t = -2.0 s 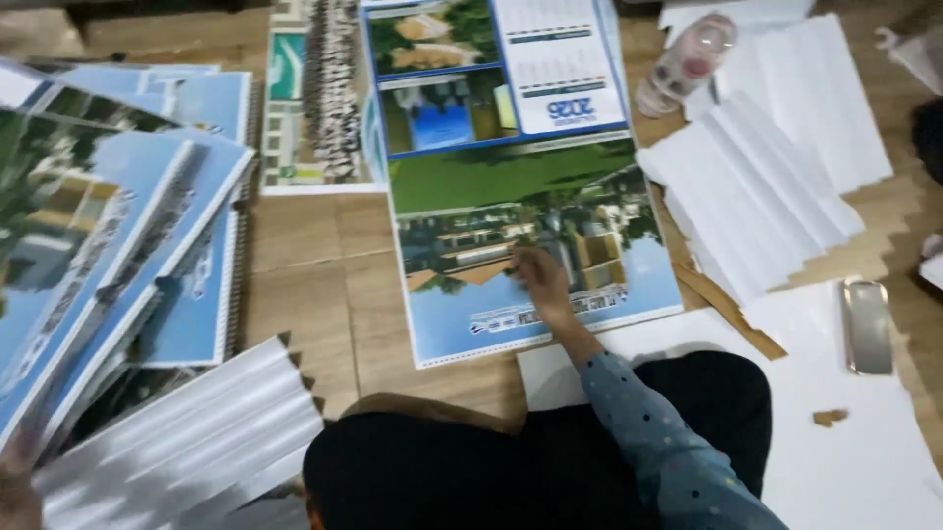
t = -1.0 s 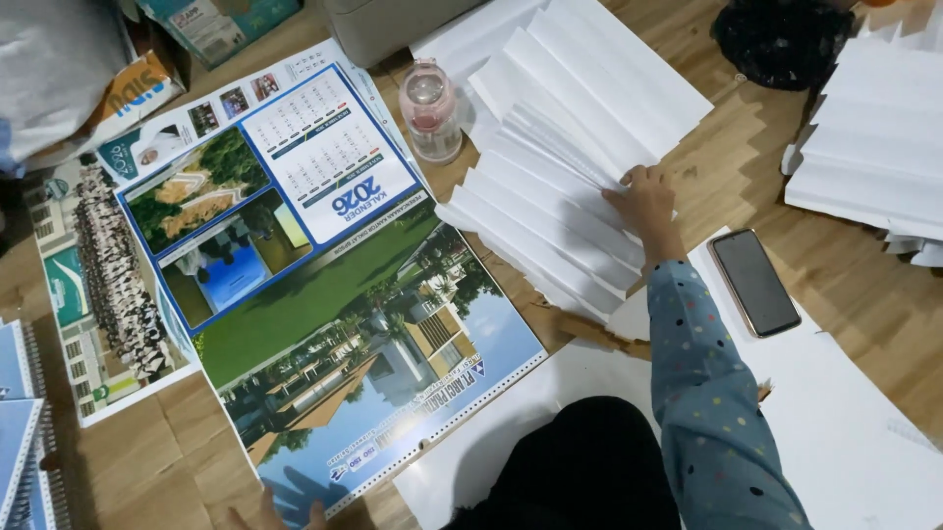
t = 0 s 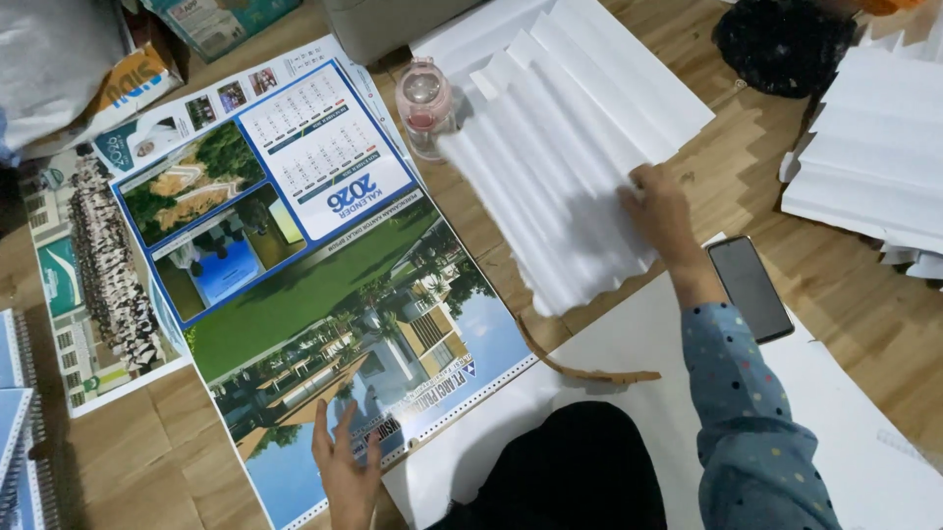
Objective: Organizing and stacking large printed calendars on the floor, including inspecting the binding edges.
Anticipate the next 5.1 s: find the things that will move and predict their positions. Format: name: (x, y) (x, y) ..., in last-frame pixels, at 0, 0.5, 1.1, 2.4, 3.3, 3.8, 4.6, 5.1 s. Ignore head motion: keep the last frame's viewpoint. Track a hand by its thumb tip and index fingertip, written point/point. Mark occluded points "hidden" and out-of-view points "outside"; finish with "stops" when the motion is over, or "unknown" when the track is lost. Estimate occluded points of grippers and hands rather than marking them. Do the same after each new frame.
large 2026 wall calendar with punched edge: (306, 268) (306, 268) (306, 268) (306, 268) (306, 268) (306, 268) (306, 268) (295, 303)
white pleated paper sheet: (557, 191) (610, 134) hidden hidden (615, 148) stops
white pleated paper sheet holding binding wires: outside outside outside outside (422, 263) (548, 232) (549, 244) (549, 244)
white wire binding coil: hidden (747, 73) outside hidden (569, 239) (688, 232) (492, 472) (513, 379)
white wire binding coil: hidden hidden hidden outside (436, 252) (558, 207) (556, 230) (556, 230)
left hand: (376, 441)/(355, 410) (258, 527)/(225, 510) outside outside (371, 381)/(372, 379) (461, 368)/(456, 366) outside/(326, 525) outside
right hand: (624, 195)/(631, 184) (692, 127)/(690, 117) outside outside (573, 247)/(557, 225) (698, 250)/(699, 221) (516, 466)/(487, 463) (500, 409)/(496, 404)

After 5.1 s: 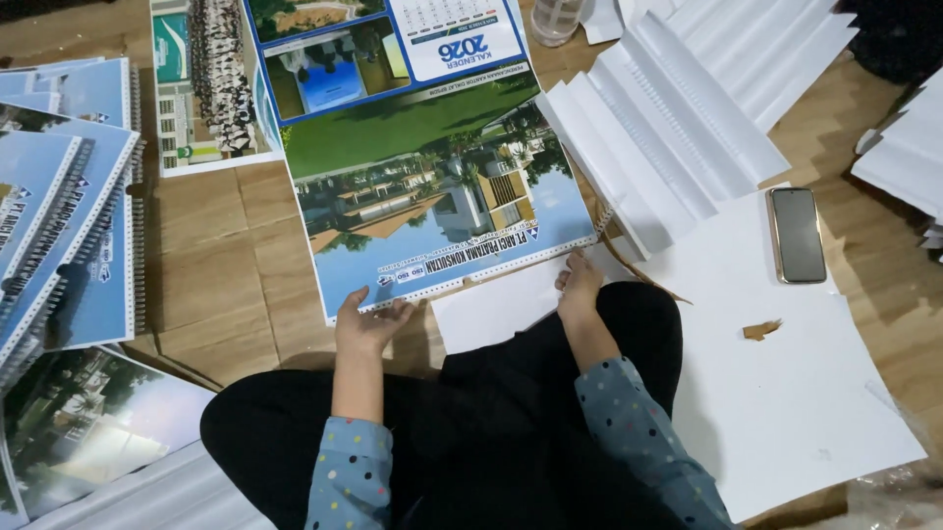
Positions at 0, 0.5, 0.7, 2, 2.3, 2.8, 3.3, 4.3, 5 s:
large 2026 wall calendar with punched edge: (410, 110) (415, 105) (410, 107) (430, 85) (436, 79) (405, 100) (383, 129) (385, 139) (385, 139)
white wire binding coil: (598, 230) (598, 224) (594, 226) (583, 151) (613, 178) hidden hidden (517, 315) (471, 323)
left hand: (363, 288)/(375, 309) (355, 278)/(370, 296) (359, 271)/(360, 281) (464, 246)/(468, 248) (461, 224)/(459, 231) (400, 282)/(389, 288) (407, 309)/(402, 314) (503, 338)/(501, 326) (454, 317)/(451, 323)
right hand: (577, 252)/(572, 250) (573, 252)/(572, 245) (572, 253)/(572, 246) (572, 177)/(576, 184) (604, 178)/(614, 182) (531, 254)/(542, 250) (530, 272)/(544, 263) (531, 283)/(522, 282) (495, 299)/(489, 301)

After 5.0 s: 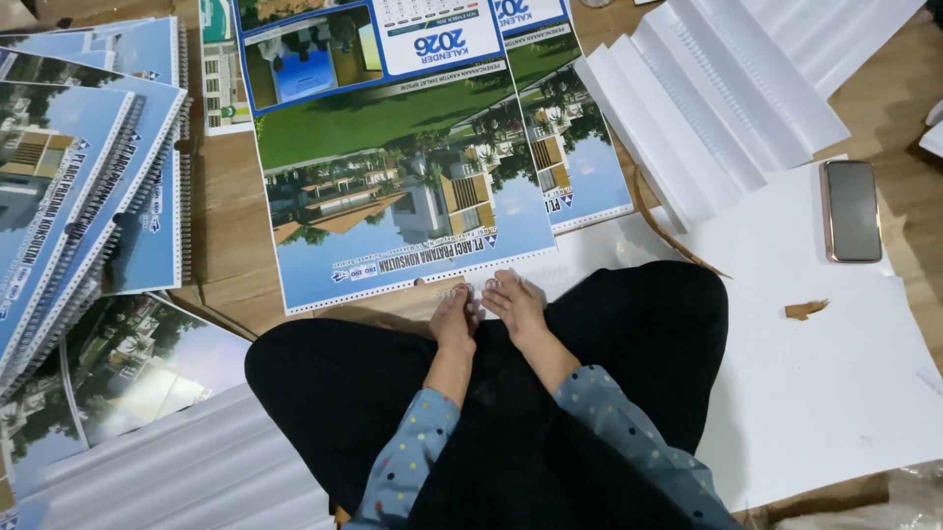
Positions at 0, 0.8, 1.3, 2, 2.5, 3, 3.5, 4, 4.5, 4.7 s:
white wire binding coil: (480, 294) (482, 284) (495, 293) (493, 275) (497, 277) (496, 276) (495, 273) stops
left hand: (463, 287)/(461, 293) (468, 284)/(473, 292) (465, 291)/(466, 297) (446, 284)/(447, 286) (438, 284)/(436, 292) (433, 285)/(428, 291) (420, 277)/(425, 279) (406, 275)/(416, 277) (422, 279)/(424, 278) (431, 280)/(422, 279)
right hand: (504, 271)/(500, 273) (492, 289)/(490, 268) (526, 267)/(517, 276) (507, 267)/(509, 278) (510, 269)/(516, 278) (509, 267)/(514, 278) (509, 265)/(511, 277) stops

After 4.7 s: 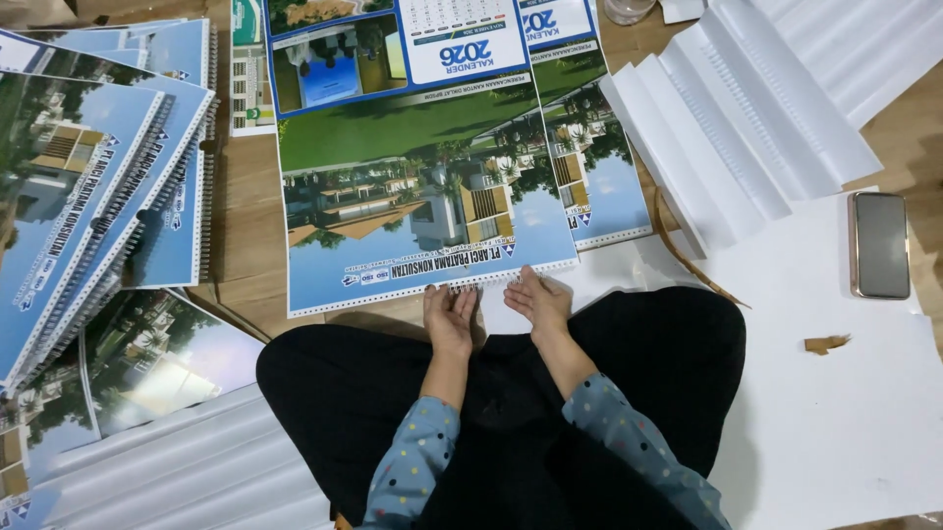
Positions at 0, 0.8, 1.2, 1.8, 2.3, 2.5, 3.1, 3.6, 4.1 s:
right hand: (524, 267)/(525, 280) (540, 263)/(534, 278) (544, 271)/(535, 280) (542, 269)/(531, 283) (544, 270)/(534, 276) (542, 269)/(537, 272) (544, 269)/(544, 274) (541, 269)/(543, 272) (547, 266)/(556, 271)

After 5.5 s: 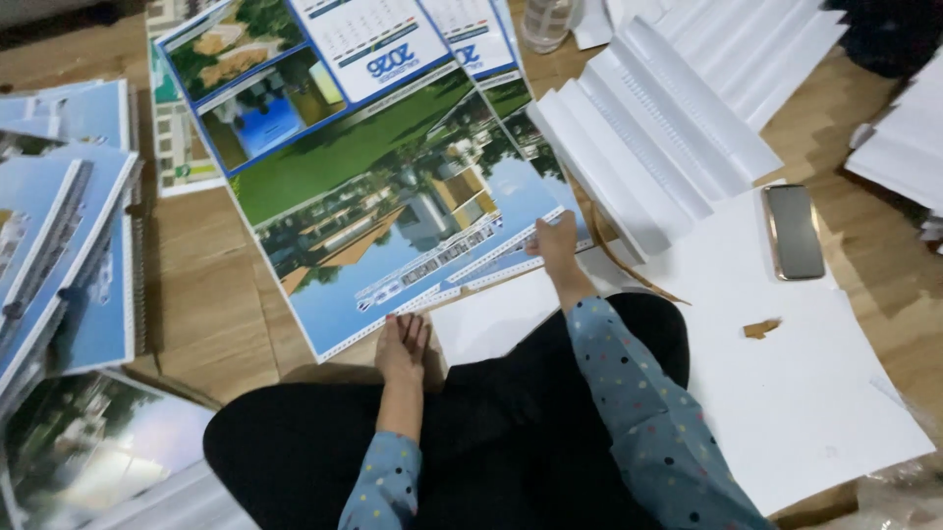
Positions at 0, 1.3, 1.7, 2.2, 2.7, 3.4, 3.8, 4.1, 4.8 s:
large 2026 wall calendar with punched edge: (357, 130) (357, 155) (359, 149) (345, 158) (338, 155) (338, 155) (338, 155) (338, 155) (346, 153)
white wire binding coil: (510, 246) (506, 254) (511, 253) (502, 251) (493, 257) (493, 257) (493, 257) (493, 257) (507, 251)
white wire binding coil: (669, 118) (669, 118) (666, 97) (562, 202) (432, 300) (394, 345) (388, 351) (407, 349) (399, 343)
left hand: (389, 319)/(394, 317) (389, 330)/(396, 330) (392, 328)/(396, 330) (396, 329)/(407, 330) (410, 339)/(396, 327) (362, 359)/(365, 365) (393, 360)/(380, 353) (385, 354)/(391, 351) (372, 360)/(377, 361)
right hand: (542, 218)/(566, 213) (690, 134)/(712, 124) (701, 119)/(719, 109) (589, 191)/(559, 202) (425, 310)/(412, 311) (416, 325)/(421, 325) (399, 335)/(388, 321) (433, 341)/(437, 338) (425, 317)/(432, 322)

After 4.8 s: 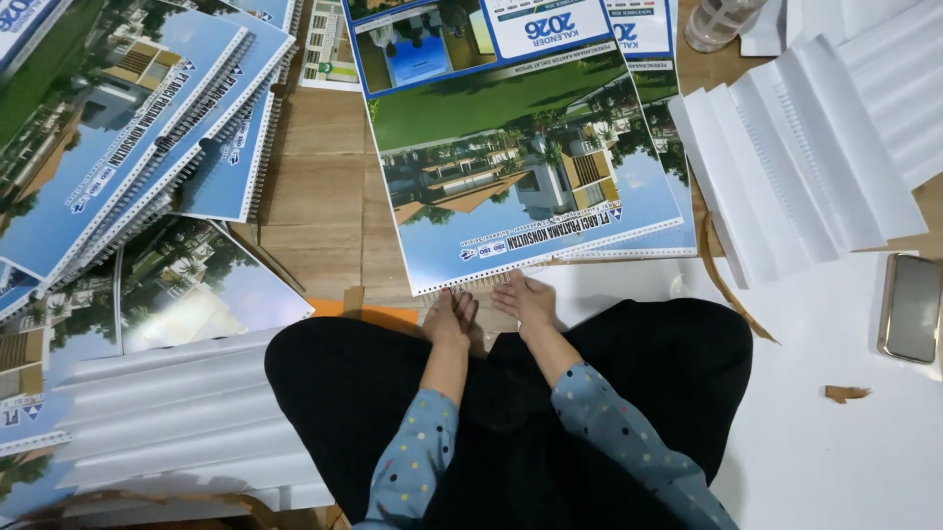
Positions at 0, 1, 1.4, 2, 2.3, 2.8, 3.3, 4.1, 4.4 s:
left hand: (445, 291)/(448, 293) (438, 282)/(442, 290) (438, 279)/(440, 285) (440, 278)/(436, 287) (434, 277)/(430, 285) (437, 282)/(431, 289) (444, 273)/(427, 284) (444, 269)/(434, 280) (433, 267)/(429, 278)

